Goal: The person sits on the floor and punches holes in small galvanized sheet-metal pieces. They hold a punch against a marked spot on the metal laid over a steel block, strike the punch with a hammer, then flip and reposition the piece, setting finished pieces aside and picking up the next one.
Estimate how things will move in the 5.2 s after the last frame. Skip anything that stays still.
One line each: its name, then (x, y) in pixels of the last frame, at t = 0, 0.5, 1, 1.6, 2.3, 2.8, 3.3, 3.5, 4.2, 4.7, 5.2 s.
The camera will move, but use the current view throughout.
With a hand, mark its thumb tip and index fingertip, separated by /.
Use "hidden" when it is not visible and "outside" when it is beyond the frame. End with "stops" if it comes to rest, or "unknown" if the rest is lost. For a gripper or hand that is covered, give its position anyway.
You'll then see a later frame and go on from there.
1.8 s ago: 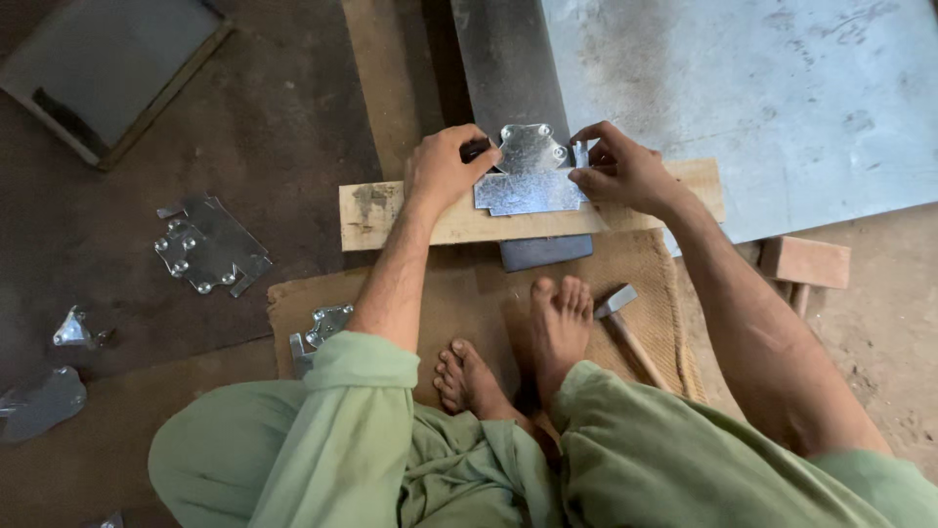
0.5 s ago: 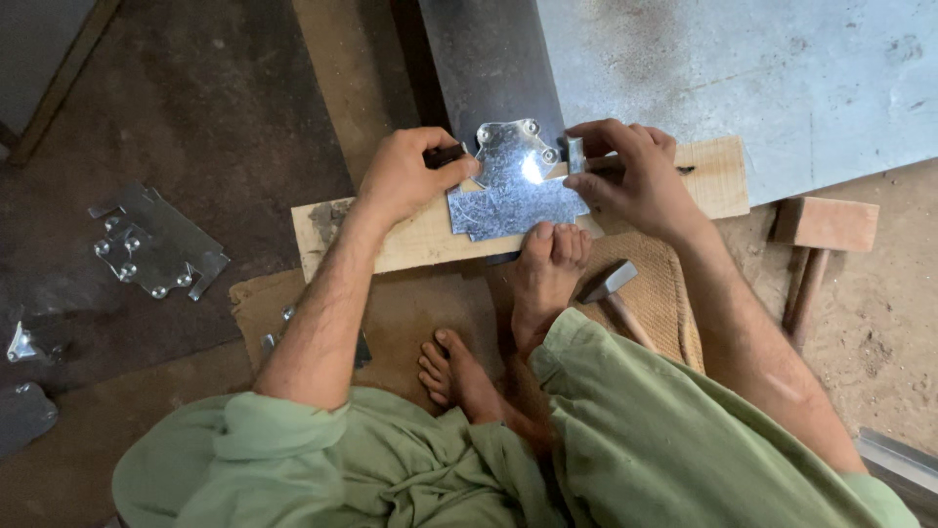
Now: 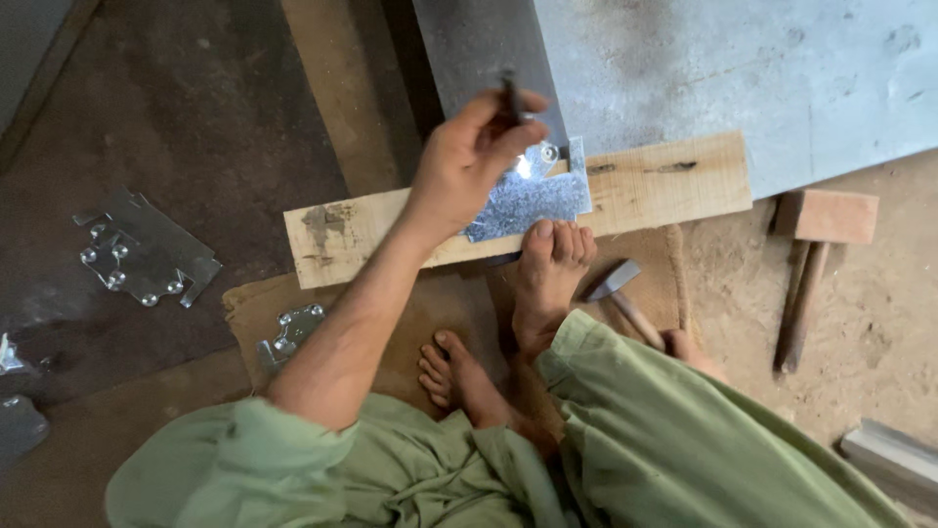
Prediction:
dark steel punch: (511, 103) (510, 111) (530, 125) (548, 138) (552, 137) (549, 139) (554, 140) (553, 146) (557, 154) stops
steel hammer with wooden handle: (635, 312) (611, 214) (611, 222) (781, 174) (722, 168) (655, 159) (712, 184) (744, 185) (748, 187) (732, 188) (658, 191)
left hand: (522, 129)/(527, 109) (526, 125)/(528, 101) (543, 146)/(547, 121) (552, 159)/(560, 126) (557, 157)/(565, 126) (559, 159)/(560, 128) (563, 168)/(562, 134) (560, 174)/(559, 130) (563, 176)/(558, 146) (564, 182)/(559, 151) (560, 191)/(554, 159)
right hand: (631, 335)/(641, 313) (651, 271)/(640, 283) (635, 268)/(626, 294) (759, 244)/(710, 296) (731, 233)/(696, 276) (705, 224)/(692, 282) (701, 234)/(678, 280) (733, 234)/(704, 283) (710, 242)/(686, 295) (734, 248)/(700, 289) (694, 256)/(678, 308)

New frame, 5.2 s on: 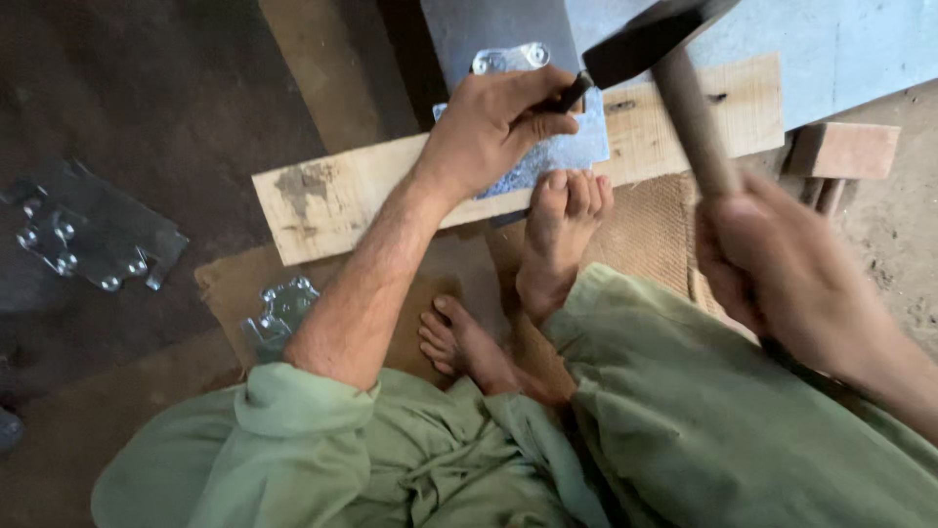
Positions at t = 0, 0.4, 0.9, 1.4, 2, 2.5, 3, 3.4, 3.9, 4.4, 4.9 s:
dark steel punch: (572, 94) (573, 103) (574, 105) (563, 115) (551, 114) (552, 122) (547, 129) (497, 37) (442, 41) (452, 58) (491, 74)
steel hammer with wooden handle: (695, 125) (804, 129) (721, 127) (691, 153) (664, 150) (727, 144) (693, 131) (661, 169) (553, 153) (552, 185) (591, 171)
left hand: (577, 131)/(570, 92) (577, 134)/(575, 89) (570, 139)/(571, 91) (565, 144)/(564, 104) (558, 146)/(558, 102) (557, 150)/(555, 110) (559, 155)/(559, 117) (510, 63)/(514, 56) (469, 49)/(463, 55) (474, 67)/(469, 60) (513, 96)/(503, 74)
right hand: (747, 201)/(720, 261) (780, 196)/(734, 263) (765, 205)/(746, 269) (746, 218)/(723, 270) (716, 210)/(701, 262) (725, 212)/(708, 259) (732, 202)/(712, 253) (690, 223)/(683, 265) (602, 221)/(584, 153) (596, 240)/(579, 178) (644, 234)/(629, 177)

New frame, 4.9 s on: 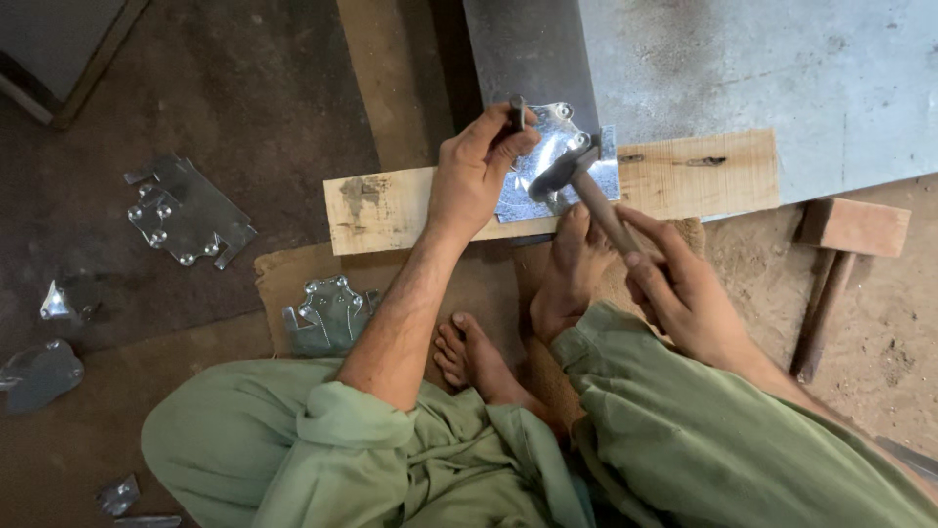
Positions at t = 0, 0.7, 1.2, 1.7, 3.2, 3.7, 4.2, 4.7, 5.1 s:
dark steel punch: (517, 117) (527, 126) (528, 125) (525, 132) (532, 151) (540, 154) (527, 142) (535, 158) (539, 160)
steel hammer with wooden handle: (596, 205) (598, 141) (661, 136) (602, 154) (610, 169) (683, 182) (650, 182) (763, 205) (650, 195)
left hand: (533, 136)/(527, 119) (543, 142)/(535, 119) (543, 143)/(539, 121) (543, 148)/(539, 127) (548, 170)/(540, 137) (552, 176)/(539, 145) (542, 163)/(537, 150) (543, 178)/(539, 155) (542, 179)/(539, 150)
right hand: (638, 263)/(630, 214) (665, 220)/(664, 145) (684, 223)/(690, 147) (667, 233)/(659, 163) (674, 255)/(672, 183) (688, 252)/(689, 186) (695, 270)/(689, 204) (756, 287)/(770, 190) (680, 277)/(678, 205)

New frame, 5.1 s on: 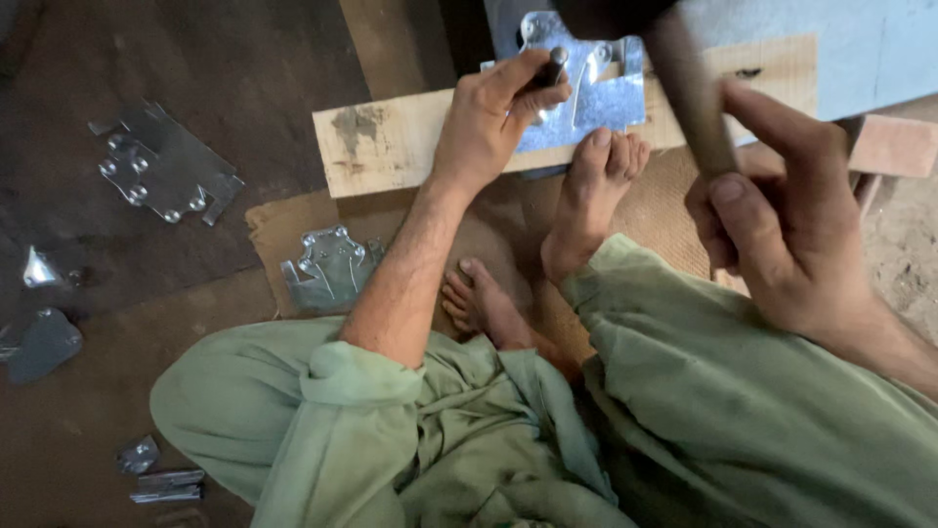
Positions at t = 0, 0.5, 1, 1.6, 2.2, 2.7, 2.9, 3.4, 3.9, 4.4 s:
shaped galvanized sheet-metal piece: (577, 97) (577, 97) (577, 97) (577, 97) (577, 97) (577, 97) (577, 97) (572, 119) (588, 115) (588, 115)
dark steel punch: (553, 69) (551, 75) (561, 79) (559, 88) (567, 93) (528, 84) (492, 2) (560, 30) outside (615, 22)
steel hammer with wooden handle: (686, 91) (652, 94) (656, 110) (659, 116) (664, 117) (697, 152) (766, 166) (743, 149) (792, 155) (747, 88)
left hand: (556, 92)/(553, 56) (551, 96)/(551, 67) (570, 100)/(562, 76) (568, 108)/(563, 85) (575, 117)/(565, 88) (558, 90)/(551, 76) (546, 2)/outside (578, 87)/(563, 45) (599, 13)/outside (620, 49)/(625, 21)
right hand: (717, 184)/(718, 100) (717, 197)/(704, 120) (719, 199)/(712, 119) (716, 194)/(714, 114) (722, 209)/(718, 131) (741, 241)/(746, 161) (778, 250)/(798, 171) (742, 232)/(767, 155) (739, 197)/(812, 137) (765, 169)/(789, 91)

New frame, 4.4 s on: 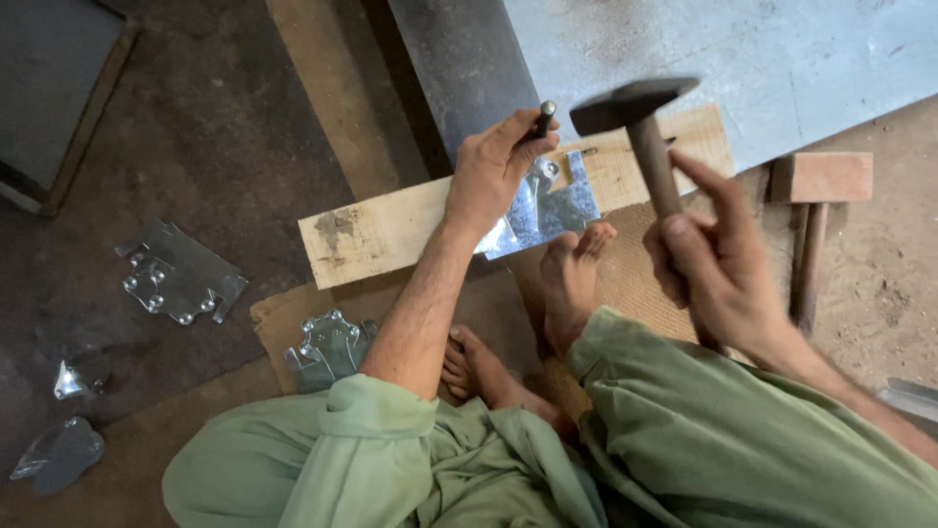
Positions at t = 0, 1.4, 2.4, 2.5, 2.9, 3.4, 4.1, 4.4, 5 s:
dark steel punch: (542, 122) (554, 132) (473, 103) (480, 130) (472, 133) (491, 136) stops
steel hammer with wooden handle: (654, 166) (641, 145) (573, 205) (572, 206) (579, 175) (610, 143) (572, 180) (604, 160) (585, 167)
left hand: (551, 141)/(551, 120) (563, 152)/(556, 127) (494, 122)/(497, 96) (497, 152)/(499, 126) (489, 151)/(490, 128) (505, 154)/(501, 135) (504, 150)/(496, 121) (510, 149)/(499, 136) (511, 152)/(506, 136)
right hand: (684, 230)/(688, 164) (669, 211)/(662, 143) (608, 250)/(597, 204) (610, 252)/(596, 207) (616, 227)/(598, 173) (663, 226)/(639, 128) (618, 240)/(596, 170) (650, 235)/(630, 151) (631, 229)/(609, 164)

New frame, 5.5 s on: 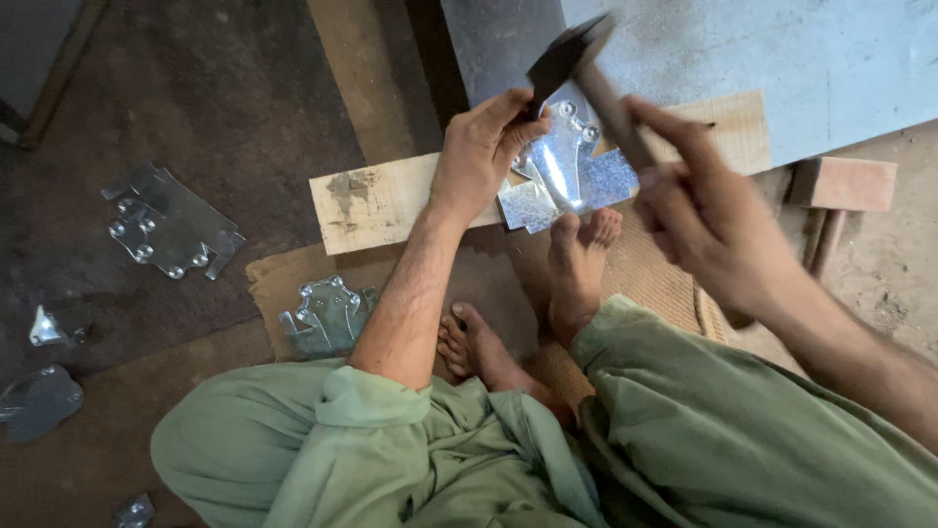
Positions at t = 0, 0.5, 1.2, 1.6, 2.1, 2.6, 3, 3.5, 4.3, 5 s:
dark steel punch: (533, 109) (537, 110) (533, 121) (542, 121) (491, 82) (539, 94) (576, 102) (582, 106) (548, 84) (560, 108)
steel hammer with wooden handle: (616, 117) (683, 113) (603, 143) (693, 105) (663, 148) (641, 179) (628, 199) outside (698, 138) (705, 108)
left hand: (544, 129)/(539, 85) (548, 133)/(542, 101) (549, 142)/(541, 112) (553, 143)/(546, 114) (540, 86)/(513, 68) (554, 101)/(545, 65) (589, 116)/(592, 97) (595, 123)/(589, 111) (575, 106)/(573, 97) (579, 130)/(577, 116)
right hand: (664, 207)/(651, 134) (691, 168)/(724, 81) (637, 207)/(620, 135) (705, 194)/(713, 127) unknown

